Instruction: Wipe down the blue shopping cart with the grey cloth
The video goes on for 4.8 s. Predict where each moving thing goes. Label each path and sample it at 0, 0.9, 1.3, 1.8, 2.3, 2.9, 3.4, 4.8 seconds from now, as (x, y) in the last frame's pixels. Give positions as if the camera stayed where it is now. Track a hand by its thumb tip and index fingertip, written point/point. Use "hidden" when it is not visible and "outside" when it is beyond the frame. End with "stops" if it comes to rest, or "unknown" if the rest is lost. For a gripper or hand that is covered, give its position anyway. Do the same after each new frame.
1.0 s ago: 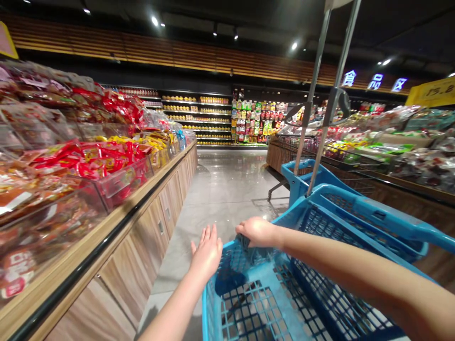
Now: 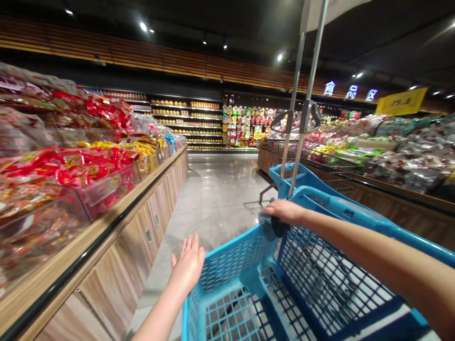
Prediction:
blue shopping cart: (277, 275) (286, 287) (292, 287) (273, 263) (270, 264) (273, 266) (271, 269) (267, 266)
grey cloth: (265, 224) (239, 236) (249, 279) (275, 202) (258, 210) (277, 214) (243, 216) (238, 211)
left hand: (198, 248)/(196, 236) (221, 327)/(205, 287) (246, 340)/(229, 274) (242, 235)/(233, 206) (234, 240)/(235, 208) (232, 208)/(216, 188) (223, 216)/(212, 192) (223, 213)/(211, 192)

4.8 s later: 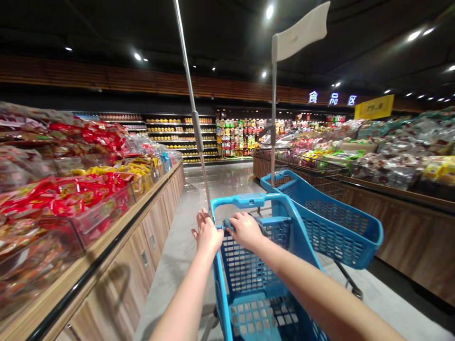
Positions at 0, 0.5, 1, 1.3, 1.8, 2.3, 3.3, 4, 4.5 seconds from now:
blue shopping cart: (262, 279) (261, 274) (256, 273) (257, 273) (250, 271) (249, 267) (243, 266) (244, 264) (233, 261)
grey cloth: (230, 225) (265, 224) (223, 227) (253, 223) (249, 225) (244, 221) (218, 224) (246, 219) (227, 218)
left hand: (216, 229)/(203, 209) (219, 228)/(203, 208) (216, 248)/(198, 224) (220, 247)/(200, 224) (212, 249)/(191, 227) (214, 247)/(193, 225) (209, 244)/(187, 225) (212, 242)/(190, 223) (201, 240)/(178, 224)
right hand: (229, 229)/(231, 224) (269, 221)/(268, 217) (230, 228)/(227, 221) (255, 219)/(255, 217) (249, 223)/(245, 215) (214, 228)/(213, 218) (229, 227)/(221, 216) (214, 225)/(213, 216) (237, 219)/(231, 209)

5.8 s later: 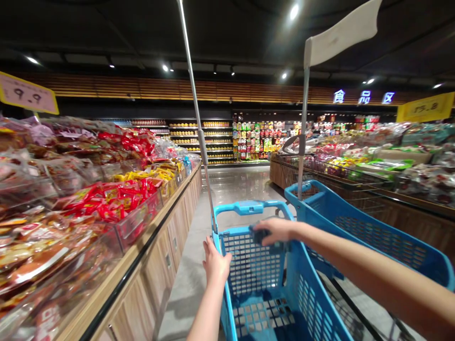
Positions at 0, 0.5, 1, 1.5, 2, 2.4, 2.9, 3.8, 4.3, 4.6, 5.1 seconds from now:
blue shopping cart: (263, 282) (271, 285) (275, 287) (273, 286) (274, 286) (270, 287) (272, 285) (272, 284) (265, 281) (272, 285) (271, 286)
grey cloth: (262, 236) (271, 239) (281, 246) (243, 250) (270, 250) (253, 247) (271, 249) (267, 245) (233, 240) (273, 236) (262, 245)
left hand: (225, 253)/(207, 237) (233, 257)/(213, 236) (236, 259)/(219, 235) (234, 258)/(217, 236) (237, 260)/(220, 235) (230, 258)/(213, 237) (232, 259)/(217, 234) (235, 255)/(216, 235) (228, 257)/(208, 239) (231, 253)/(212, 237) (235, 293)/(220, 262)
right hand: (261, 226)/(255, 221) (238, 232)/(241, 223) (274, 226)/(274, 221) (245, 242)/(237, 227) (262, 239)/(254, 225) (256, 238)/(246, 226) (267, 236)/(256, 223) (257, 228)/(257, 224) (239, 226)/(240, 227) (280, 222)/(280, 221) (263, 237)/(259, 226)

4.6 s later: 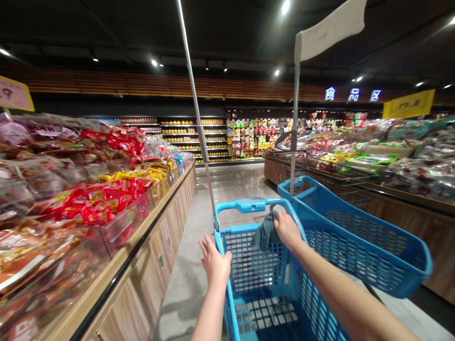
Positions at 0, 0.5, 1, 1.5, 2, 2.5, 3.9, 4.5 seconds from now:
grey cloth: (266, 232) (255, 241) (254, 239) (254, 242) (265, 231) (249, 250) (265, 249) (240, 247)
left hand: (224, 250)/(205, 235) (228, 290)/(213, 260) (226, 288)/(215, 255) (226, 289)/(216, 254) (227, 287)/(214, 255) (227, 286)/(216, 255) (230, 285)/(220, 255) (221, 283)/(206, 261)
right hand: (273, 217)/(273, 217) (255, 233)/(252, 222) (258, 227)/(255, 217) (264, 234)/(252, 222) (246, 228)/(245, 220) (257, 229)/(251, 220) (256, 228)/(259, 218) (250, 227)/(239, 220)

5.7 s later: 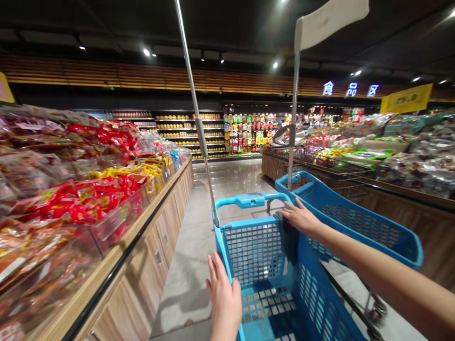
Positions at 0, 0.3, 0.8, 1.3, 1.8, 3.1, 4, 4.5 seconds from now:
grey cloth: (289, 239) (283, 238) (277, 235) (281, 207) (228, 249) (258, 222) (280, 218) (227, 231)
right hand: (287, 219)/(276, 214) (280, 222)/(270, 214) (272, 215)/(274, 219) (281, 193)/(276, 187) (225, 235)/(218, 225) (253, 222)/(250, 217) (282, 226)/(284, 213) (233, 241)/(224, 230)

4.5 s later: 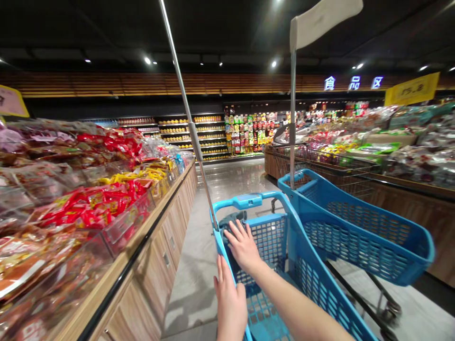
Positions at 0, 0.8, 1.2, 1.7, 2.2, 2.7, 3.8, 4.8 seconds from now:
blue shopping cart: (266, 275) (266, 271) (264, 275) (266, 275) (277, 280) (275, 270) (258, 270) (261, 272)
grey cloth: (230, 232) (248, 248) (265, 229) (233, 248) (293, 235) (288, 238) (309, 275) (306, 255)
left hand: (233, 284)/(221, 257) (234, 281)/(224, 252) (235, 280)/(235, 251) (236, 285)/(232, 251) (240, 285)/(237, 251) (250, 223)/(246, 206) (238, 229)/(236, 217) (239, 232)/(239, 221)
right hand: (236, 242)/(228, 231) (244, 221)/(242, 222) (264, 198)/(264, 200) (235, 233)/(227, 225) (297, 223)/(283, 216) (290, 219)/(280, 216) (322, 295)/(296, 263) (313, 261)/(306, 234)

